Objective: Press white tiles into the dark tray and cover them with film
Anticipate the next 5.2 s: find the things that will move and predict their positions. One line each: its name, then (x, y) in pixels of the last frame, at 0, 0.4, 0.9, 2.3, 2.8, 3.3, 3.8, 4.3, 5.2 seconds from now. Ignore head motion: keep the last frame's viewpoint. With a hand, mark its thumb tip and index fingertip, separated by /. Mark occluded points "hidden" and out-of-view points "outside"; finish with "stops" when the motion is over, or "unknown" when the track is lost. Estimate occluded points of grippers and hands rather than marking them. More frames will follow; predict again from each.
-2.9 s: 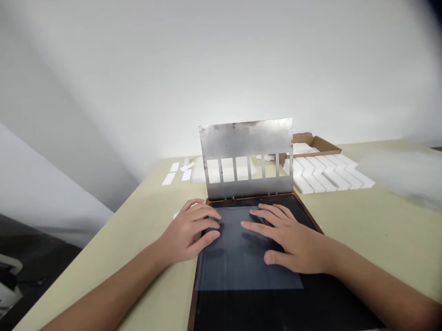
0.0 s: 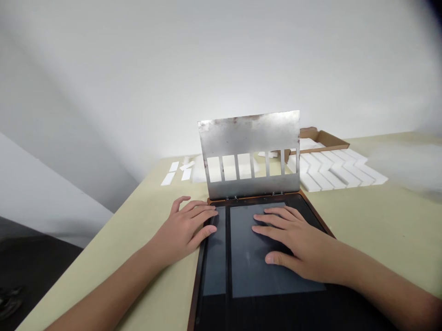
translucent film sheet: (269, 249) (268, 249) (282, 245) (287, 246) (287, 247) (285, 247) (281, 246) stops
left hand: (212, 227)/(218, 217) (222, 256)/(234, 226) (223, 283)/(241, 247) (222, 263)/(238, 231) (224, 274)/(241, 237) (223, 275)/(239, 239) (222, 273)/(237, 237) (222, 270)/(237, 237) (267, 249)/(258, 212)
right hand: (265, 260)/(252, 231) (266, 265)/(250, 235) (271, 257)/(256, 234) (279, 280)/(254, 227) (273, 257)/(256, 225) (273, 249)/(259, 224) (270, 234)/(260, 216) (271, 226)/(262, 211) (282, 254)/(265, 204)

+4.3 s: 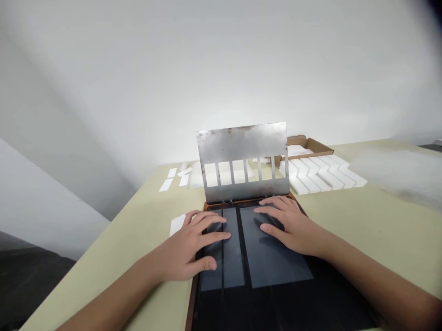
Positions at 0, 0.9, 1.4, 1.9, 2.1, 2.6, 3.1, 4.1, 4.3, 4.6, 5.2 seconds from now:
translucent film sheet: (273, 245) (271, 245) (273, 246) (273, 245) (287, 245) (283, 243) (282, 242) (282, 241) (282, 241) (289, 240) (296, 241)
left hand: (218, 268)/(232, 237) (260, 248)/(252, 214) (259, 254)/(247, 217) (259, 256)/(248, 215) (255, 258)/(247, 216) (250, 249)/(251, 219) (250, 248)/(249, 218) (271, 309)/(285, 256) (271, 308)/(284, 256) (266, 309)/(283, 257) (260, 318)/(282, 264)
right hand: (263, 226)/(255, 213) (272, 251)/(258, 207) (282, 264)/(261, 211) (285, 264)/(261, 211) (293, 268)/(263, 212) (289, 265)/(261, 211) (294, 249)/(270, 207) (296, 258)/(271, 208) (296, 259)/(272, 207) (297, 257)/(270, 207) (294, 248)/(275, 209)

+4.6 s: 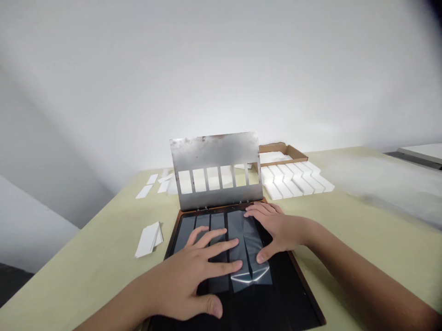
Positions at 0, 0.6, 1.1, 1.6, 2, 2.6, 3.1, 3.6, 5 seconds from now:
left hand: (221, 321)/(245, 266) (215, 330)/(242, 273) (222, 314)/(241, 255) (223, 317)/(239, 263) (224, 310)/(240, 256) (225, 306)/(241, 256) (223, 311)/(240, 254) (221, 314)/(239, 255) (219, 260)/(225, 236)
right hand: (260, 265)/(244, 215) (258, 256)/(248, 217) (252, 231)/(247, 220) (254, 224)/(251, 221) (254, 218)/(248, 218) (256, 216)/(247, 214) (253, 217)/(244, 214) stops

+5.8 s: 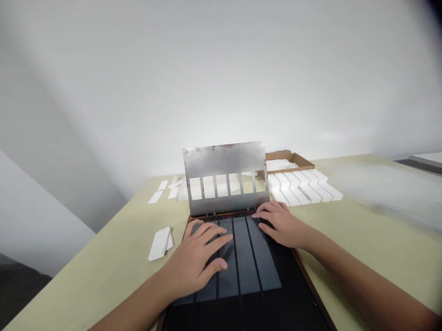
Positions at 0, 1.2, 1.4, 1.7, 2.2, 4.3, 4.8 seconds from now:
small stack of white tiles: (161, 244) (161, 244) (161, 244) (161, 244) (159, 246) (111, 240) (114, 256)
left hand: (227, 263)/(234, 240) (219, 245)/(226, 235) (212, 238)/(220, 229) (181, 242)/(189, 210) (161, 250)/(168, 231) (138, 255)/(106, 227) (146, 270)/(77, 255)

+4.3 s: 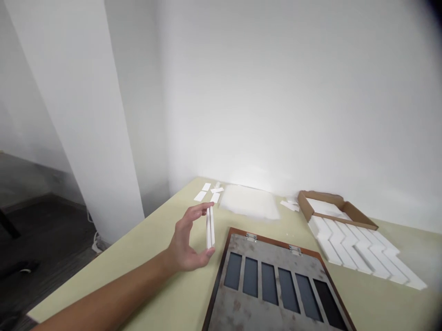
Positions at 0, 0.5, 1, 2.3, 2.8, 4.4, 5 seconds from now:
small stack of white tiles: (211, 227) (229, 245) (253, 262) (298, 279) (310, 284) hidden hidden
left hand: (212, 247)/(202, 213) (222, 265)/(200, 231) (231, 277)/(263, 244) (282, 301)/(292, 256) (292, 301)/(298, 259) (262, 316)/(285, 306) unknown

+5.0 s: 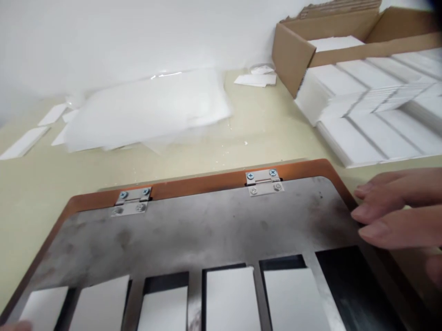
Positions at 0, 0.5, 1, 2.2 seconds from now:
white rectangular tile: (231, 303) (231, 316) hidden hidden
right hand: (436, 251)/(374, 235) (430, 260)/(385, 246) unknown

